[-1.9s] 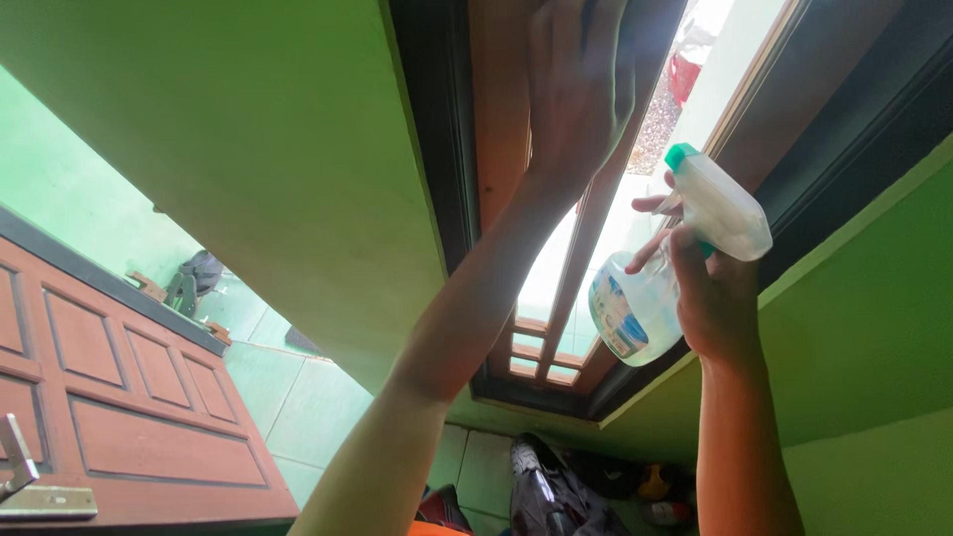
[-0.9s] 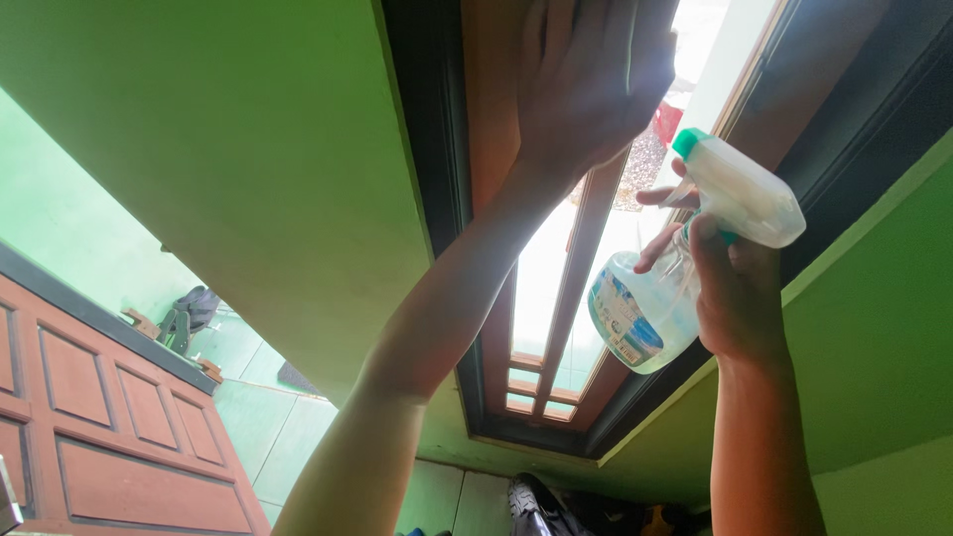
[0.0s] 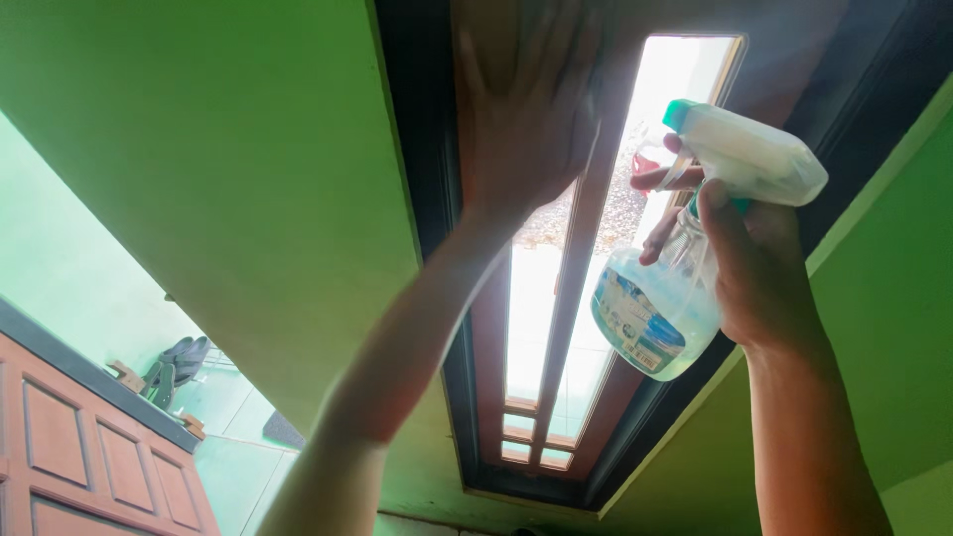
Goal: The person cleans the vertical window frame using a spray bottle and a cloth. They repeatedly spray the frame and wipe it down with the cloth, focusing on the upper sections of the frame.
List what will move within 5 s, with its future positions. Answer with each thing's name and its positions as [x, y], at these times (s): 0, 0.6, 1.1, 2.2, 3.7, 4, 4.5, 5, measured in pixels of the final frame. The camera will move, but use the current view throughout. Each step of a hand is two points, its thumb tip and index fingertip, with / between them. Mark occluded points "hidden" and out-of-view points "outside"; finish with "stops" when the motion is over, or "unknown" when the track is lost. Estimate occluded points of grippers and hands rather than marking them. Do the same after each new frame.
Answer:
clear spray bottle with green nozzle: [692, 253] [681, 256] [661, 283] [657, 417] [217, 532] outside outside outside
folded grey cloth: [587, 104] [558, 170] [541, 210] [559, 358] [186, 466] [77, 517] outside outside
left hand: [586, 90]/[584, 39] [569, 144]/[571, 98] [552, 240]/[561, 204] [546, 352]/[548, 326] [149, 479]/[205, 446] [34, 533]/[94, 490] outside outside/[13, 514]
right hand: [706, 189]/[687, 138] [703, 197]/[683, 142] [681, 248]/[661, 197] [663, 377]/[649, 331] [194, 490]/[212, 451] outside/[100, 502] outside outside/[18, 527]

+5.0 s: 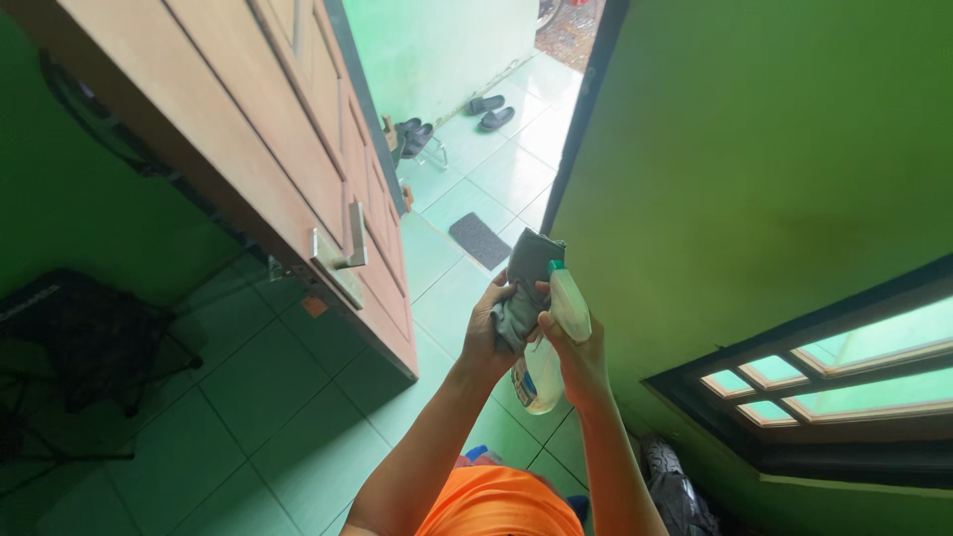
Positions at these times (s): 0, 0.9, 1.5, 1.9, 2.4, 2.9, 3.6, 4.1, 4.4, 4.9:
clear spray bottle with green nozzle: [549, 342] [820, 445] outside outside outside outside outside outside outside outside
folded grey cloth: [524, 287] [816, 375] outside outside outside outside outside outside outside outside
left hand: [508, 284]/[523, 264] [806, 377]/[808, 348] outside outside outside outside outside outside outside outside
right hand: [543, 317]/[552, 282] [857, 408]/[840, 379] outside outside outside outside outside outside outside outside

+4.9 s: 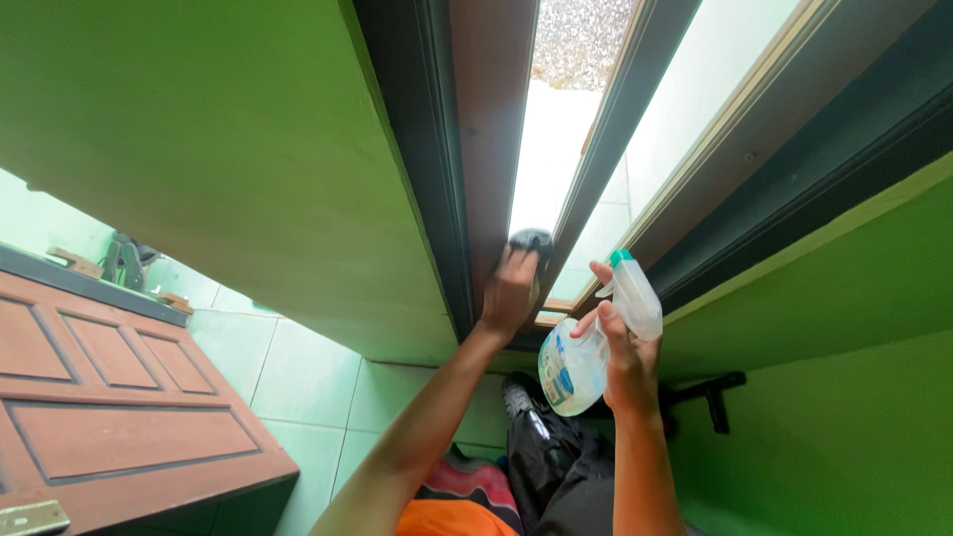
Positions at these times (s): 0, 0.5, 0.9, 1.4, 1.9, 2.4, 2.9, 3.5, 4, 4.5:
clear spray bottle with green nozzle: [594, 339] [597, 338] [597, 340] [603, 332] [609, 332] [606, 329] [609, 328] [605, 330] [599, 326] [612, 312]
folded grey cloth: [529, 249] [526, 233] [527, 255] [536, 220] [526, 223] [527, 221] [537, 205] [529, 223] [528, 248] [517, 263]
left hand: [526, 263]/[535, 248] [526, 255]/[535, 236] [530, 271]/[536, 265] [544, 240]/[557, 212] [532, 251]/[536, 210] [523, 254]/[540, 218] [549, 230]/[550, 197] [535, 246]/[534, 224] [532, 265]/[541, 246] [516, 279]/[526, 267]
right hand: [604, 305]/[611, 262] [605, 303]/[610, 259] [605, 305]/[610, 258] [617, 294]/[618, 245] [622, 294]/[625, 240] [615, 291]/[617, 234] [620, 295]/[623, 236] [611, 296]/[611, 247] [602, 300]/[606, 254] [613, 298]/[618, 254]

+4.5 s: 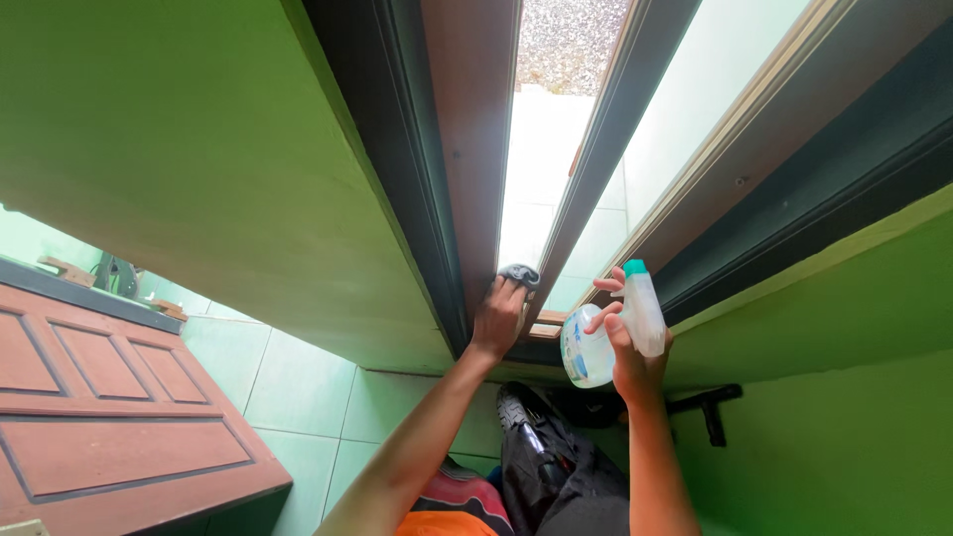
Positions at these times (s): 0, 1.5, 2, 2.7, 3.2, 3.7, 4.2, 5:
clear spray bottle with green nozzle: [610, 329] [623, 329] [644, 303] [638, 310] [642, 300] [635, 302] [622, 325] [621, 329]
folded grey cloth: [518, 278] [550, 136] outside outside [566, 95] [539, 172] [529, 219] [535, 193]
left hand: [517, 294]/[527, 282] [572, 172]/[572, 138] [573, 41]/outside [583, 79]/[581, 33] [577, 44]/outside [561, 201]/[558, 164] [542, 241]/[542, 216] [544, 231]/[546, 210]
right hand: [611, 315]/[616, 271] [631, 307]/[629, 250] [658, 286]/[651, 216] [649, 293]/[643, 221] [653, 287]/[641, 213] [646, 283]/[639, 218] [623, 298]/[616, 250] [623, 308]/[619, 263]

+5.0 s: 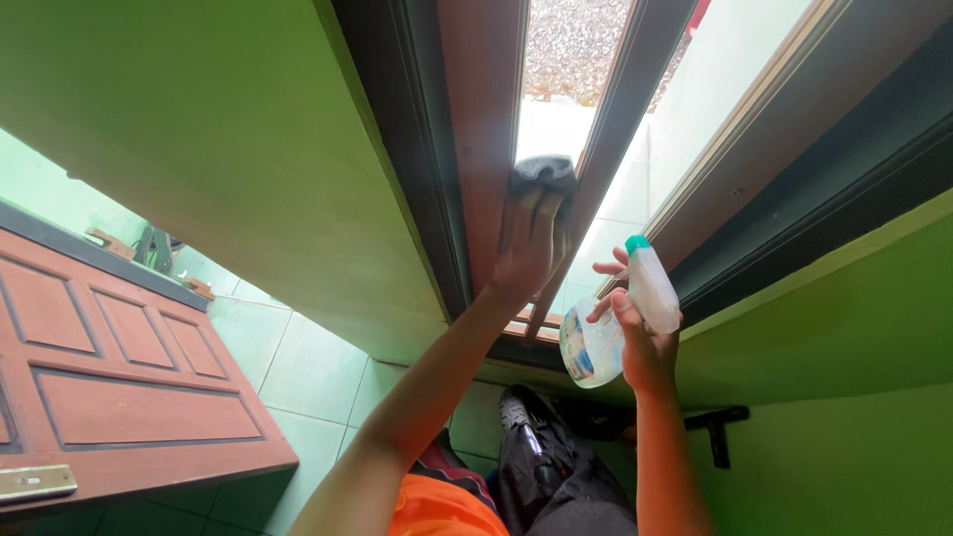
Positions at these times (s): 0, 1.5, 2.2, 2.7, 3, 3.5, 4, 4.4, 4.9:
clear spray bottle with green nozzle: [615, 317] [608, 331] [603, 334] [558, 364] [527, 352] [448, 307] [397, 289] [443, 284] [481, 246]
folded grey cloth: [543, 183] [542, 242] [534, 214] [521, 291] [508, 274] [484, 221] [483, 238] [673, 253] [753, 29]
left hand: [550, 221]/[553, 199] [538, 260]/[555, 234] [536, 237]/[548, 213] [513, 285]/[525, 258] [462, 246]/[472, 235] [437, 338]/[452, 243] [404, 293]/[437, 241] [446, 275]/[471, 216] [483, 227]/[504, 166]
right hand: [618, 295]/[619, 254] [617, 311]/[617, 262] [608, 313]/[621, 259] [566, 342]/[571, 278] [532, 328]/[555, 267] [427, 300]/[479, 263] [457, 320]/[503, 247] [678, 261]/[693, 236] [644, 100]/[710, 39]

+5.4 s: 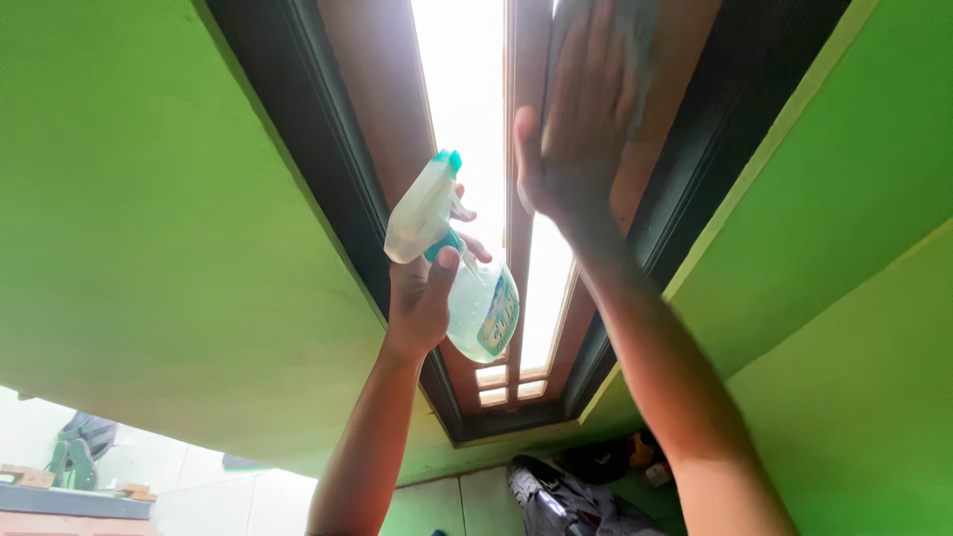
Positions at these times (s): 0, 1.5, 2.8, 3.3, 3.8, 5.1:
clear spray bottle with green nozzle: [462, 268] [470, 289] [472, 314] [478, 319] [477, 313] [481, 332]
folded grey cloth: [603, 52] [586, 121] [563, 247] [566, 222] [583, 186] [548, 271]
left hand: [456, 249]/[448, 193] [467, 276]/[468, 243] [474, 301]/[479, 267] [476, 306]/[480, 270] [471, 304]/[475, 272] [480, 329]/[485, 310]
right hand: [530, 119]/[575, 42] [563, 169]/[572, 129] [538, 277]/[543, 244] [541, 260]/[542, 228] [554, 240]/[565, 202] [509, 310]/[532, 282]

